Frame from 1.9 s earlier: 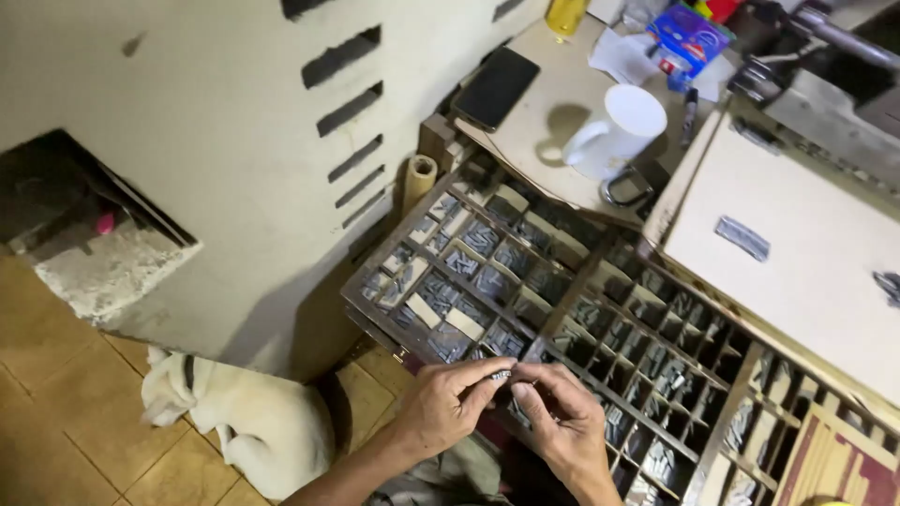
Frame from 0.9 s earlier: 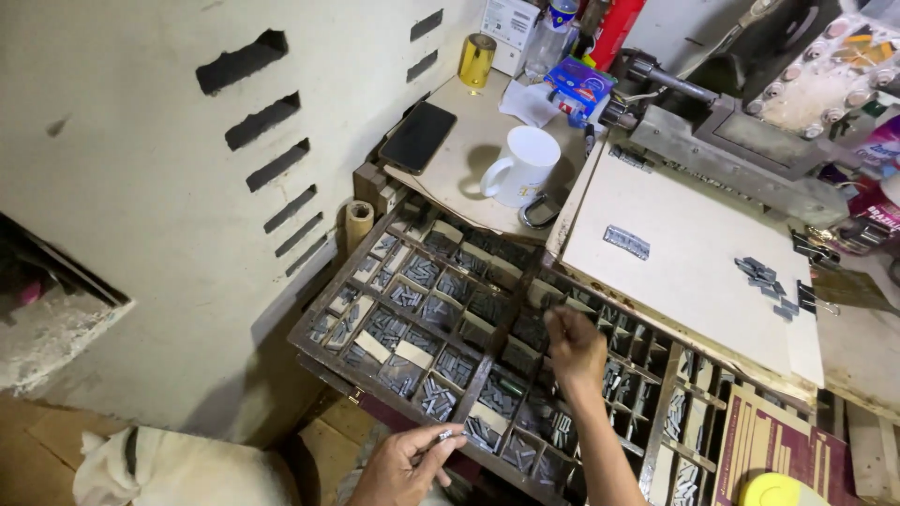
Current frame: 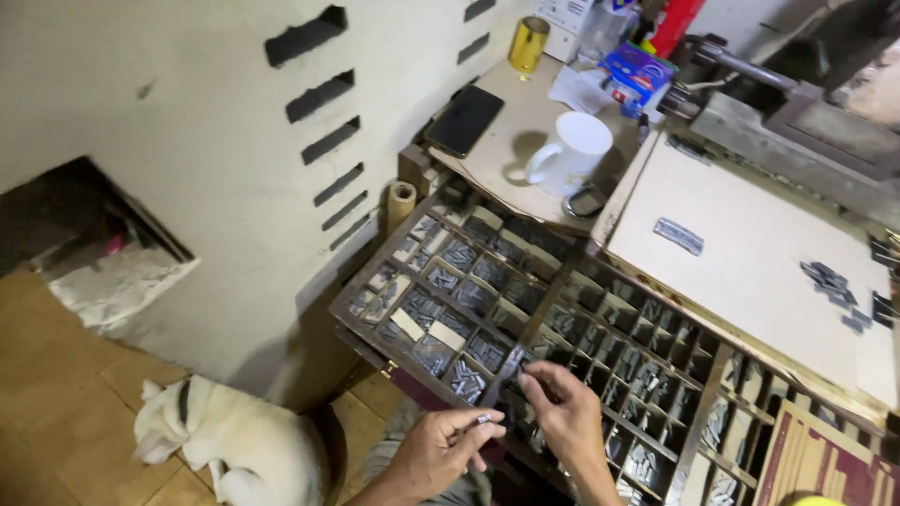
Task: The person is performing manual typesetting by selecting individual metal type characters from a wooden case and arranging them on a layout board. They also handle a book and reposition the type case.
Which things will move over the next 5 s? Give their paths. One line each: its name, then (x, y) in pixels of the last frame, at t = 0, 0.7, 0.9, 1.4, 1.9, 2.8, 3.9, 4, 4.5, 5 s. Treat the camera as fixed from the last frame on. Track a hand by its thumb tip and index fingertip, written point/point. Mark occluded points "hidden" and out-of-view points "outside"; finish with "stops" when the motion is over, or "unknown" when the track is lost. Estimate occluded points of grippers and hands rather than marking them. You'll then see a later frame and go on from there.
small bunch of metal type: (482, 419) (491, 416) (491, 425) (479, 430) (477, 427) (439, 397) (481, 419) (482, 422) (482, 417) (489, 424)
left hand: (490, 426)/(503, 416) (493, 421)/(499, 399) (489, 430)/(505, 399) (489, 440)/(500, 423) (486, 438)/(498, 421) (448, 390)/(463, 386) (488, 425)/(503, 413) (489, 431)/(502, 417) (489, 422)/(500, 408) (495, 433)/(509, 417)
right hand: (523, 379)/(521, 372) (497, 431)/(490, 405) (503, 426)/(499, 421) (651, 446)/(650, 434) (620, 399)/(620, 387) (465, 220)/(465, 219) (533, 421)/(532, 412) (565, 424)/(561, 406) (634, 421)/(662, 395) (635, 468)/(665, 449)

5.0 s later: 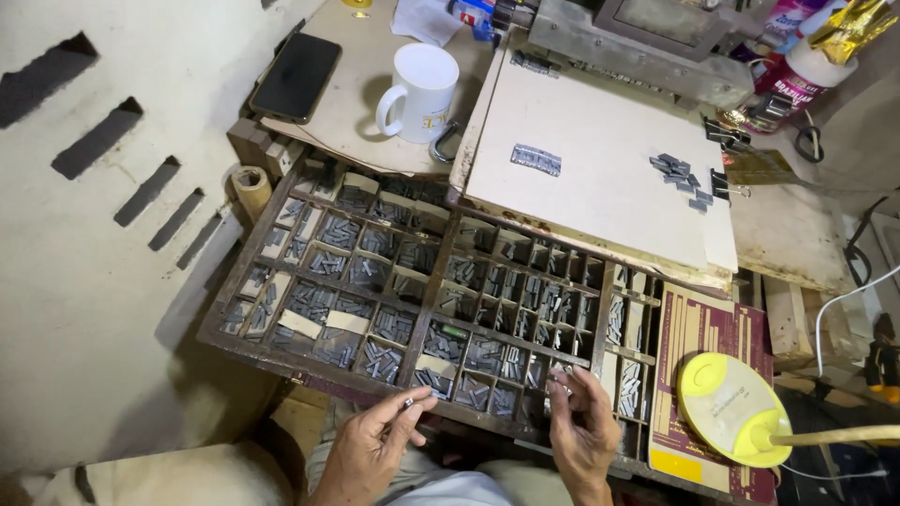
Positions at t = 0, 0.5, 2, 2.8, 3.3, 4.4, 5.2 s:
small bunch of metal type: (409, 402) (424, 410) (434, 410) (429, 417) (433, 407) hidden hidden
left hand: (415, 410)/(429, 387) (431, 419)/(444, 395) (439, 417)/(454, 388) (428, 426)/(440, 391) (433, 423)/(437, 382) unknown
right hand: (555, 391)/(576, 366) (550, 393)/(573, 369) (519, 382)/(517, 359) (565, 363)/(568, 355) (445, 425)/(436, 400) (521, 317)/(512, 298) (558, 188)/(556, 154)

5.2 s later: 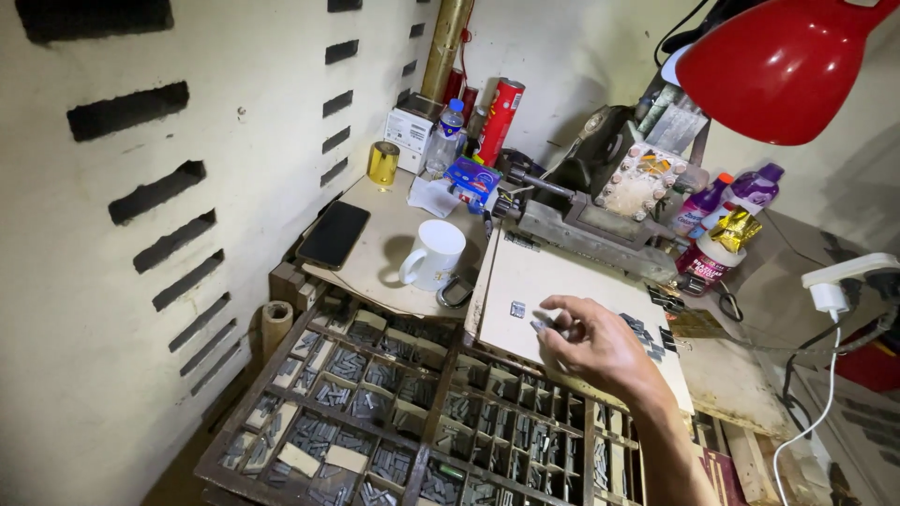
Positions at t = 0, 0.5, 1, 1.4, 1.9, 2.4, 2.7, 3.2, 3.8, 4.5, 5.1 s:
row of grey metal type: (544, 322) (528, 373) outside outside outside outside outside outside (375, 503) outside outside
right hand: (547, 338)/(543, 311) (539, 390)/(535, 357) outside/(469, 491) outside (543, 505)/(543, 496) outside/(561, 484) (484, 505)/(485, 497) (363, 327)/(359, 330) outside/(401, 494) outside outside

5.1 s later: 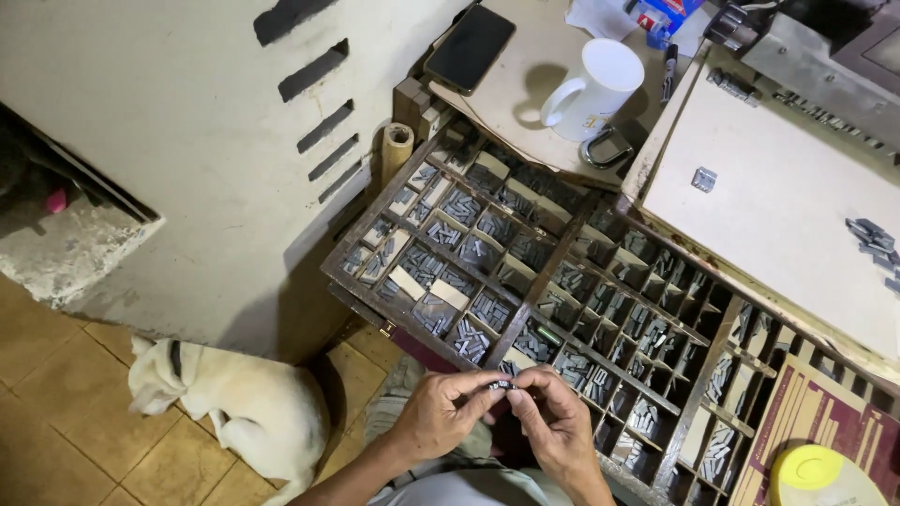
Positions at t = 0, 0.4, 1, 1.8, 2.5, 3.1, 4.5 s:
row of grey metal type: (499, 385) (467, 373) (463, 353) (457, 357) (483, 372) (495, 388) (460, 352)
left hand: (499, 396)/(510, 376) (471, 376)/(482, 367) (463, 364)/(478, 351) (462, 363)/(473, 348) (483, 379)/(495, 363) (494, 398)/(502, 374) (461, 359)/(474, 340)
right hand: (513, 395)/(507, 389) (531, 358)/(526, 359) (506, 182)/(500, 186) (504, 340)/(510, 320) (568, 407)/(562, 395) (503, 400)/(499, 381) (486, 330)/(478, 317)

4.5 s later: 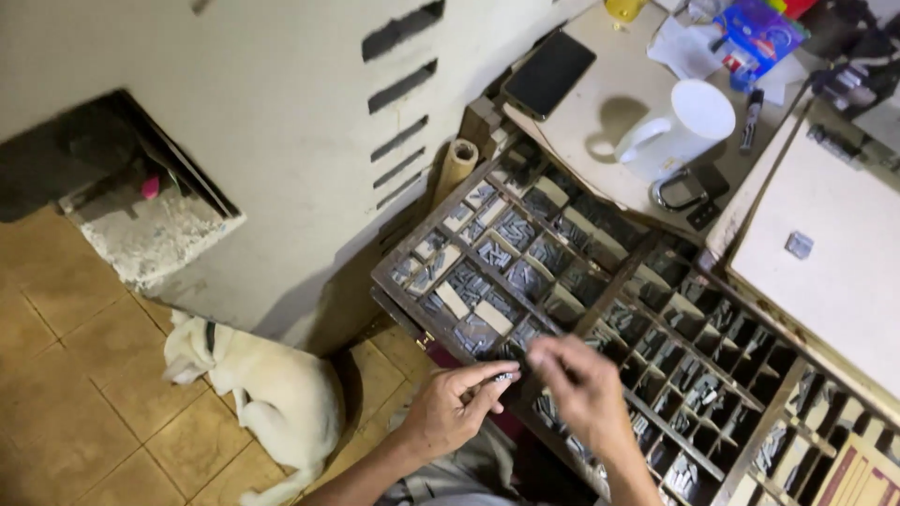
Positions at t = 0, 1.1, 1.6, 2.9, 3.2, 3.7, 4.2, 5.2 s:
row of grey metal type: (502, 377) (483, 405) (467, 390) (458, 324) (481, 389) (497, 404) (497, 406) (515, 397)
left hand: (504, 385)/(517, 367) (491, 412)/(503, 402) (472, 394)/(488, 387) (450, 338)/(461, 322) (485, 398)/(495, 390) (502, 414)/(514, 409) (502, 409)/(515, 407) (514, 407)/(526, 379)
right hand: (533, 359)/(525, 344) (495, 315)/(491, 311) (537, 276)/(534, 276) (542, 390)/(564, 355) (541, 399)/(546, 382) (681, 459)/(683, 440) (515, 328)/(508, 326) (522, 414)/(516, 400)

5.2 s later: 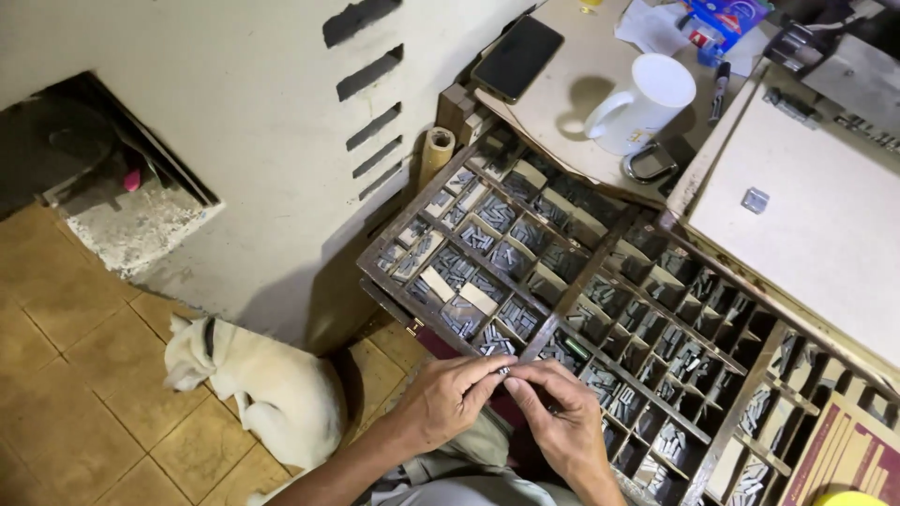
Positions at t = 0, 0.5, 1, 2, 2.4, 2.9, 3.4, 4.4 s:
row of grey metal type: (502, 371) (509, 385) (514, 390) (491, 382) (498, 390) hidden hidden hidden
left hand: (501, 381)/(512, 354) (506, 393)/(518, 368) (509, 397)/(522, 370) (489, 392)/(507, 366) (491, 394)/(510, 369) (479, 386)/(482, 369) (429, 295)/(423, 251) (426, 291)/(427, 251)
right hand: (509, 387)/(503, 374) (517, 398)/(515, 377) (517, 400)/(518, 382) (525, 377)/(516, 359) (500, 399)/(499, 388) (458, 285)/(456, 280) (516, 338)/(530, 311) (640, 443)/(633, 426)

